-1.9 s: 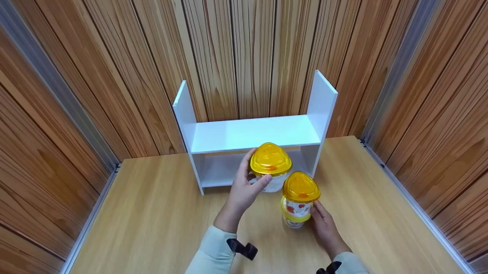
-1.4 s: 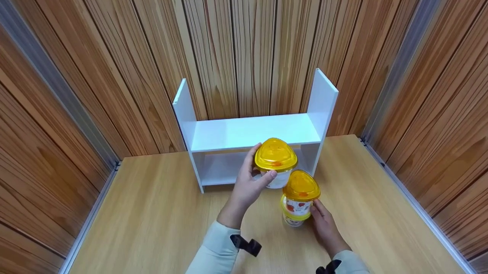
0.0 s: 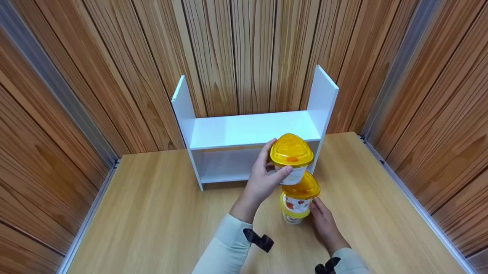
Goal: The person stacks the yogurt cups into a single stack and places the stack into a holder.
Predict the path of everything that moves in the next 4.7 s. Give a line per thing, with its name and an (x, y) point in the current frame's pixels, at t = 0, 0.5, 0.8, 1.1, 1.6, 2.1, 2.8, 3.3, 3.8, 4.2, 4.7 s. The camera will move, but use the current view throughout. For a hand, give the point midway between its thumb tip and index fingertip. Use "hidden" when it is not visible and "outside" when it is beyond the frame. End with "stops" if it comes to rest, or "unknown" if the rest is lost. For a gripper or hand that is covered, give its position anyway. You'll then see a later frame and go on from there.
white yogurt cup with orange triangular lid: (291, 158) (297, 159) (300, 161) (303, 162) stops
left hand: (287, 152) (294, 152) (297, 154) (299, 155) (303, 156) (303, 158) (302, 157) (280, 154) (247, 159) (234, 158) (201, 148)

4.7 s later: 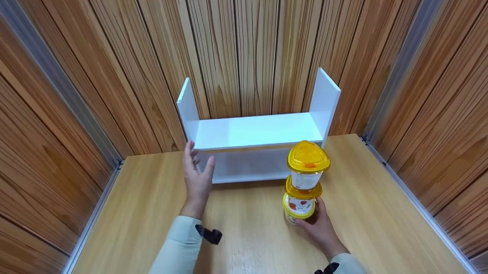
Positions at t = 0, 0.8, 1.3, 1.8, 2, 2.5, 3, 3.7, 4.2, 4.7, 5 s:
white yogurt cup with orange triangular lid: (307, 164) (307, 164) (307, 164) (307, 164) (307, 164) (307, 164) (305, 164) (306, 163) (306, 159) (306, 152) (306, 147)
strawberry yogurt cup with orange lid: (302, 197) (302, 197) (302, 197) (302, 197) (302, 197) (302, 197) (302, 197) (302, 196) (303, 193) (303, 187) (304, 183)
small yogurt cup with round yellow lid: (297, 215) (298, 216) (297, 215) (298, 215) (298, 215) (297, 215) (298, 215) (298, 215) (299, 213) (299, 208) (300, 204)
left hand: (205, 148) (194, 135) (195, 133) (194, 138) stops
right hand: (306, 205) (306, 205) (306, 205) (305, 205) (305, 204) (305, 204) (306, 205) (307, 204) (309, 202) (310, 197) (311, 193)

